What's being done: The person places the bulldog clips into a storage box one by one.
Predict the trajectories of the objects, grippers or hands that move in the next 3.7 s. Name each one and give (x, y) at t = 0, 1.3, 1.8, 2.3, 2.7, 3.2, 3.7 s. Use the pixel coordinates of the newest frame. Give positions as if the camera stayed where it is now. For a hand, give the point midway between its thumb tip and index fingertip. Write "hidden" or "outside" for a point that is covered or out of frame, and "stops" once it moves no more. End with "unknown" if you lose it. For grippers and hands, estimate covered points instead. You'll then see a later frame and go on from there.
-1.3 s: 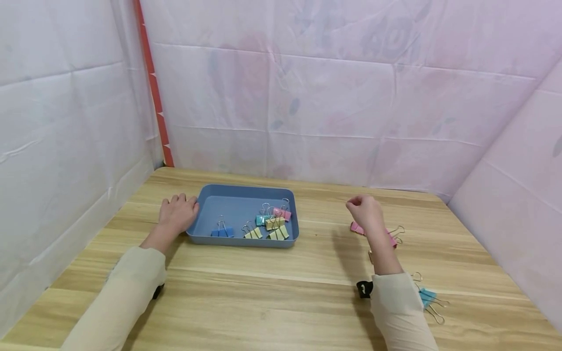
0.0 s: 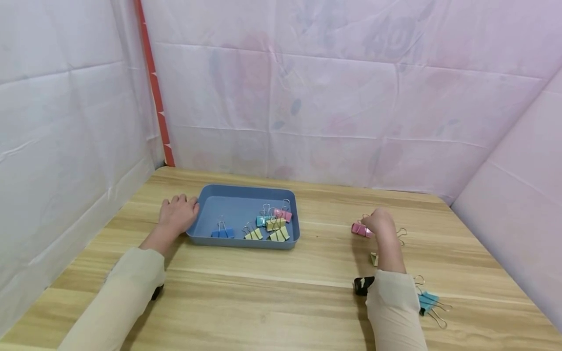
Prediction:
small pink binder clip: (361, 229) (356, 232) (354, 226) (353, 218) (347, 211) (334, 205) (320, 206)
right hand: (379, 225) (372, 232) (372, 225) (371, 216) (365, 210) (351, 204) (337, 205)

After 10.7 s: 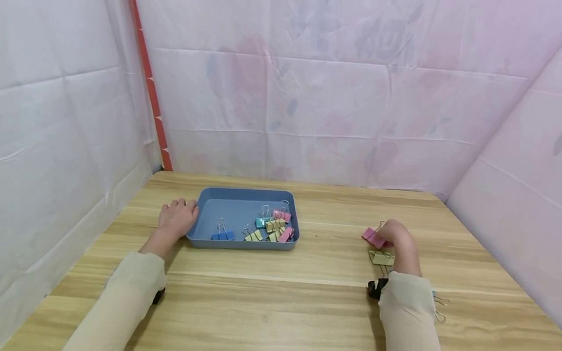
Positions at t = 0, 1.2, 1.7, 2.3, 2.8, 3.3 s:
large pink binder clip: (374, 238) (352, 221) (340, 212) (324, 205) (300, 202) (291, 197)
right hand: (390, 241) (368, 218) (356, 210) (340, 203) (313, 199) (303, 194)

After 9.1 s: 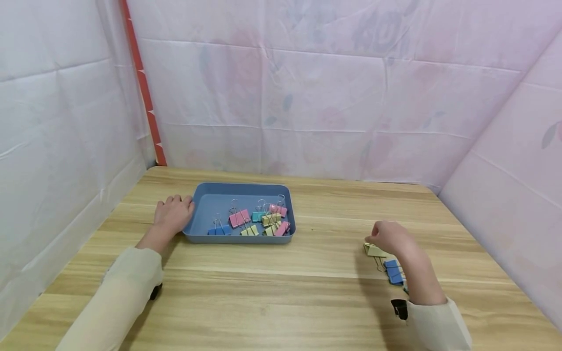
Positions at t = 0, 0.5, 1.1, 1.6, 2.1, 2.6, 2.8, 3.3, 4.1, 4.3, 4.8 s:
large yellow binder clip: (376, 251) (375, 251) (360, 241) (357, 238) (350, 234) (348, 234) (348, 234) (350, 234) (347, 228) (347, 227) (340, 219)
right hand: (381, 242) (390, 254) (371, 241) (369, 241) (364, 235) (362, 239) (362, 240) (364, 233) (365, 229) (362, 227) (355, 216)

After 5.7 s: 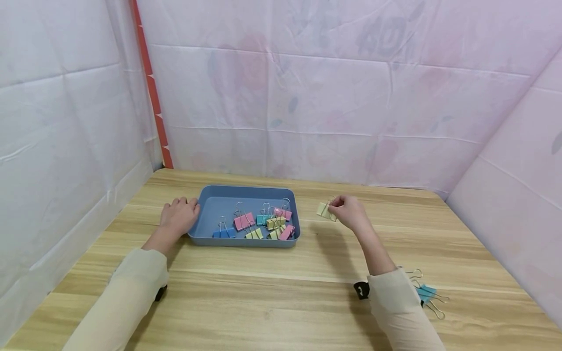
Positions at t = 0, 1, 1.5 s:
large yellow binder clip: (327, 212) (297, 206) hidden
right hand: (340, 209) (311, 203) unknown

